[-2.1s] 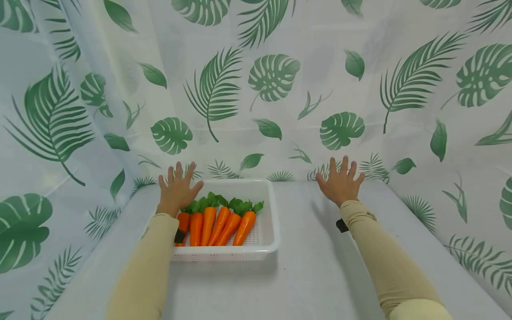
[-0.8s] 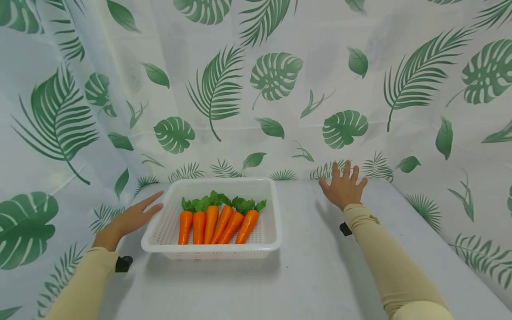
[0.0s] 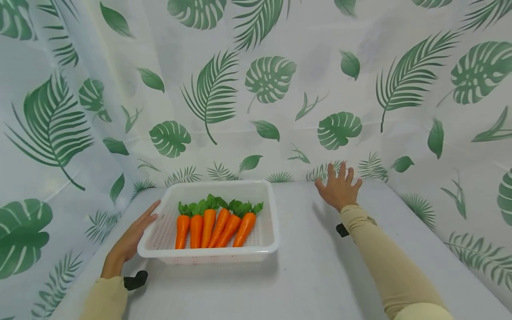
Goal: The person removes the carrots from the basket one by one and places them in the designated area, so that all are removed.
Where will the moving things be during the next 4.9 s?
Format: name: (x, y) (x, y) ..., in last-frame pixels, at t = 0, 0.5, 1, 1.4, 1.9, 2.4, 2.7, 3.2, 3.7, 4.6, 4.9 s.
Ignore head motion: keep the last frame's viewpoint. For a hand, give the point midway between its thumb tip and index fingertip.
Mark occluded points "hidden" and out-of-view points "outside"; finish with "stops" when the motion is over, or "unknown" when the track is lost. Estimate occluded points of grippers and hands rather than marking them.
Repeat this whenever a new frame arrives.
right hand: (333, 172) (326, 168) (311, 163) (289, 159) (261, 177) (254, 196) (251, 200) (250, 206) (251, 210) (251, 215) (251, 216)

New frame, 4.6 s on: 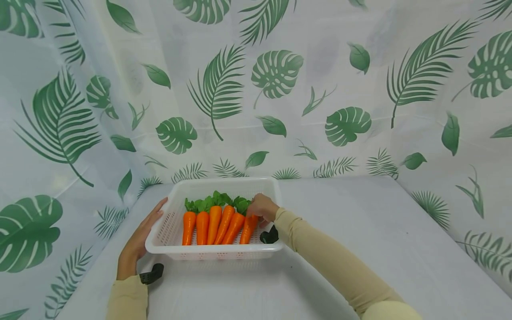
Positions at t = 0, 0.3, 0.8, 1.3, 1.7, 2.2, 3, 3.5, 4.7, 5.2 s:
orange carrot with green leaves: (249, 228) (249, 227) (249, 227) (245, 224) (245, 218) (254, 210) (295, 200) (303, 206) (296, 217) (296, 216)
right hand: (257, 213) (257, 214) (256, 214) (253, 208) (254, 199) (262, 191) (303, 181) (311, 189) (304, 199) (303, 199)

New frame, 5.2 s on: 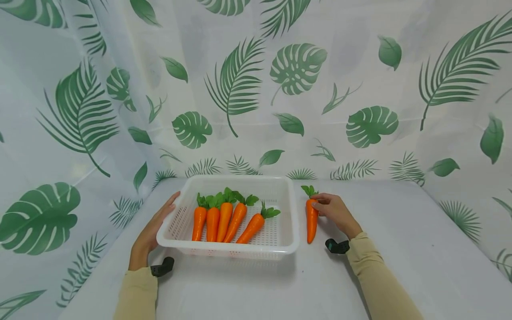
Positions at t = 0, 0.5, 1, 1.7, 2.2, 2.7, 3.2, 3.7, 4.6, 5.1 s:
right hand: (319, 201) (319, 199) (324, 191) (320, 174) (303, 170) (287, 172) (277, 180) (270, 192) (264, 201) (259, 207)

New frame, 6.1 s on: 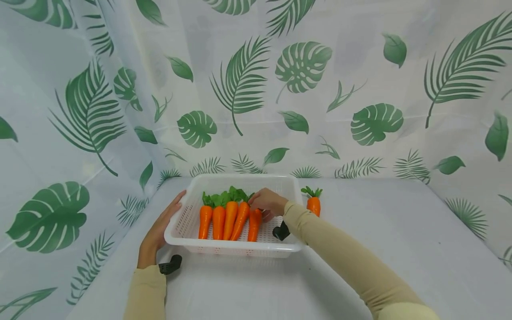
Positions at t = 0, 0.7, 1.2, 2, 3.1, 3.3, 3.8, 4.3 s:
orange carrot with green leaves: (254, 224) (255, 225) (255, 224) (253, 223) (255, 220) (256, 218) (263, 209) (272, 203)
right hand: (258, 207) (258, 209) (259, 209) (259, 203) (260, 198) (261, 196) (267, 189) (276, 184)

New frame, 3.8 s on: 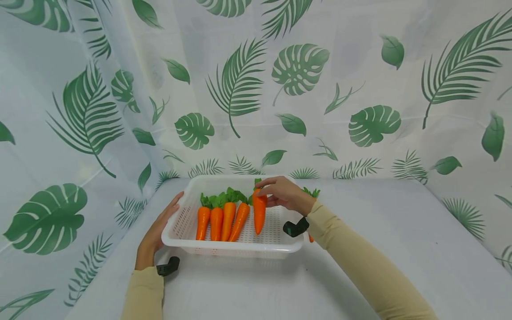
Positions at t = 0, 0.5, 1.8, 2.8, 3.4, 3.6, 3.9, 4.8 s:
orange carrot with green leaves: (259, 211) (270, 205) (308, 200) (324, 205) (333, 212) (334, 213) (334, 216) (331, 218)
right hand: (264, 191) (273, 185) (306, 180) (324, 185) (333, 191) (334, 193) (333, 196) (333, 200)

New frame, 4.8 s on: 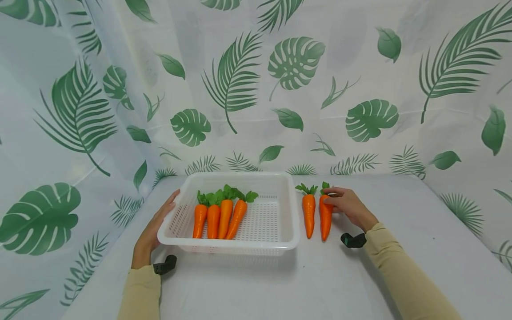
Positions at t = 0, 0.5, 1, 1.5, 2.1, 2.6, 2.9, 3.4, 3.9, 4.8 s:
right hand: (331, 196) (331, 197) (330, 195) (334, 187) (331, 177) (320, 167) (314, 162) (300, 158) (287, 161) (270, 170)

